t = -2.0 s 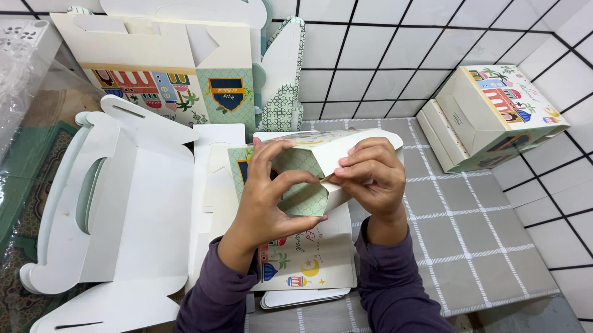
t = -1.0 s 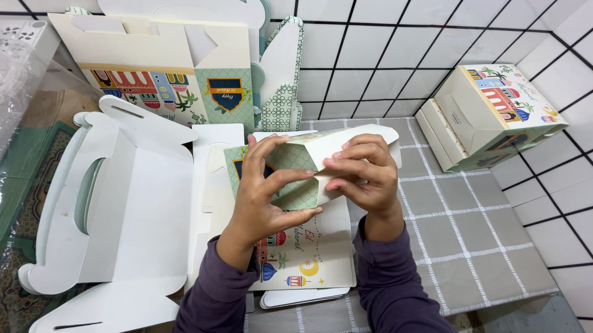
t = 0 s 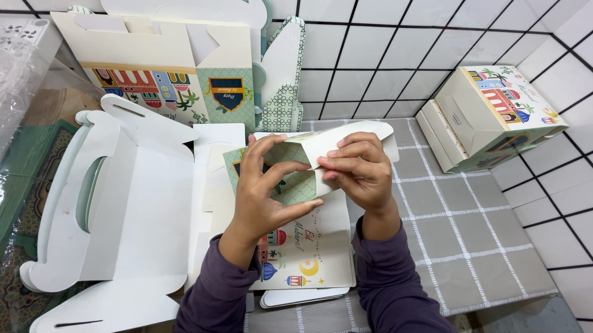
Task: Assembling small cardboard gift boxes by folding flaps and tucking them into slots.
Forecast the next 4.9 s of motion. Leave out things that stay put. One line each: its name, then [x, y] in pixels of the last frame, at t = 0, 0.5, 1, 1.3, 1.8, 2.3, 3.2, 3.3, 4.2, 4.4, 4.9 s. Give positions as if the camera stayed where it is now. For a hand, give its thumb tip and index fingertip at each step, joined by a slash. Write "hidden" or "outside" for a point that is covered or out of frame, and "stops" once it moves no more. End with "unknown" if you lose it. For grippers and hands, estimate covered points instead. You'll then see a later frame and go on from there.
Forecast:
cream and green Eid Mubarak gift box: [311, 165] [300, 157] [290, 150] [290, 149] [285, 147] [285, 149] [289, 154] [291, 157] [291, 169] [293, 167] [298, 164]
left hand: [322, 198]/[306, 168] [301, 185]/[280, 142] [253, 152]/[235, 125] [243, 148]/[235, 124] [264, 126]/[264, 104] [262, 124]/[263, 118] [288, 163]/[270, 133] [291, 168]/[271, 138] [302, 184]/[273, 170] [300, 172]/[277, 144] [275, 156]/[258, 135]
right hand: [323, 174]/[323, 159] [299, 156]/[298, 144] [243, 134]/[244, 121] [236, 129]/[234, 100] [254, 98]/[252, 56] [374, 135]/[365, 115] [360, 132]/[337, 114] [369, 136]/[331, 117] [331, 159]/[334, 132] [333, 155]/[324, 153] [343, 166]/[335, 155]

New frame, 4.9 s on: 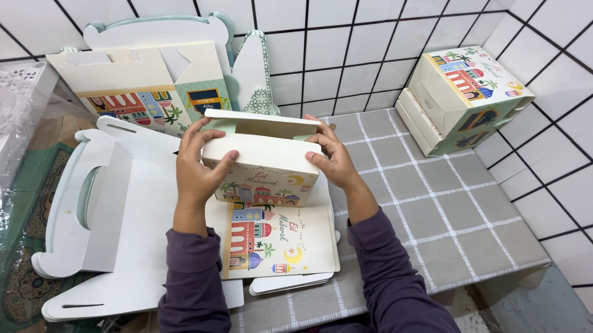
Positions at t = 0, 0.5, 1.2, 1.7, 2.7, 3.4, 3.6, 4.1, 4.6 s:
cream and green Eid Mubarak gift box: [264, 159] [261, 161] [257, 163] [257, 164] [264, 163] [271, 173] stops
left hand: [239, 153]/[224, 137] [221, 168]/[219, 147] [216, 182]/[203, 143] [217, 187]/[201, 143] [265, 200]/[239, 162] [288, 214]/[266, 178] [289, 212]/[269, 181] [291, 213]/[269, 183] [294, 213]/[271, 182]
right hand: [306, 156]/[301, 148] [305, 160]/[305, 151] [301, 179]/[303, 149] [300, 172]/[300, 141] [310, 161]/[305, 141] [301, 190]/[303, 181] [301, 188]/[304, 180] [313, 188]/[302, 180] [299, 176]/[303, 168]

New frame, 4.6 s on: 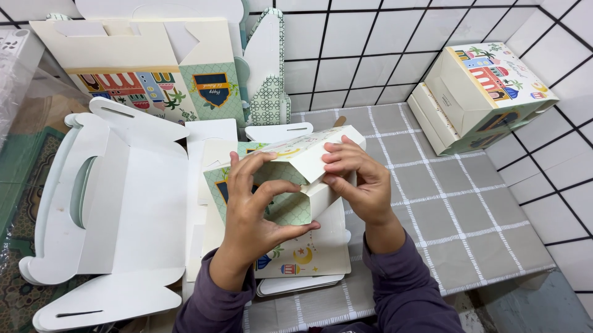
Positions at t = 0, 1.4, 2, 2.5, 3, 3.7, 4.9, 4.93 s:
cream and green Eid Mubarak gift box: [292, 176] [289, 171] [285, 169] [271, 152] [258, 145] [260, 138] [251, 145] [251, 145]
left hand: [319, 220]/[296, 187] [313, 204]/[292, 175] [308, 200]/[283, 170] [243, 173]/[223, 136] [208, 142]/[176, 112] [218, 107]/[221, 105] [247, 109]/[240, 117] [247, 109]/[240, 117]
right hand: [323, 179]/[328, 170] [315, 182]/[315, 165] [311, 172]/[307, 160] [249, 146]/[248, 138] [223, 109]/[213, 80] [229, 93]/[247, 44] [303, 129]/[293, 123] [302, 134]/[293, 124]

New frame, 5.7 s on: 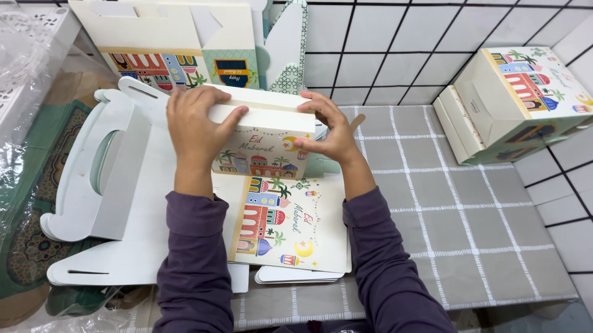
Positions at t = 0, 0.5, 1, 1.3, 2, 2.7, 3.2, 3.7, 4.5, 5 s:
cream and green Eid Mubarak gift box: [259, 131] [264, 136] [266, 136] [267, 136] [268, 137] [268, 135] [291, 140] stops
left hand: [243, 104]/[226, 97] [239, 118]/[221, 111] [242, 140]/[217, 115] [245, 137]/[221, 119] [244, 132]/[224, 111] [262, 130]/[252, 112] [258, 145]/[247, 116] [259, 142]/[249, 124] [254, 142]/[240, 124] [261, 145]/[244, 128]
right hand: [291, 144]/[299, 108] [299, 142]/[304, 109] [300, 146]/[309, 110] [299, 144]/[309, 112] [301, 145]/[310, 114] [297, 144]/[305, 111] [326, 138]/[331, 109] [330, 139]/[333, 114] [325, 139]/[325, 111] [328, 138]/[324, 115]

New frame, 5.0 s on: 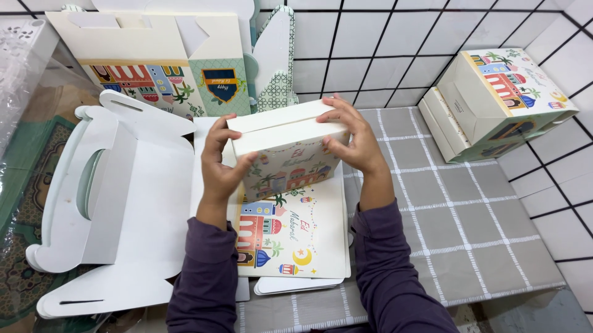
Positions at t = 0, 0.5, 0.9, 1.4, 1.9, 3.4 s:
cream and green Eid Mubarak gift box: [289, 148] [296, 140] [307, 145] [400, 95] [335, 134] [555, 54]
left hand: [256, 153]/[237, 137] [296, 168]/[265, 143] [283, 175]/[257, 122] [276, 166]/[259, 123] [305, 202]/[280, 134] [284, 157]/[255, 116]
right hand: [322, 143]/[317, 120] [328, 154]/[316, 123] [308, 174]/[316, 120] [373, 125]/[411, 83] [391, 169]/[412, 95] [501, 74]/[512, 31]

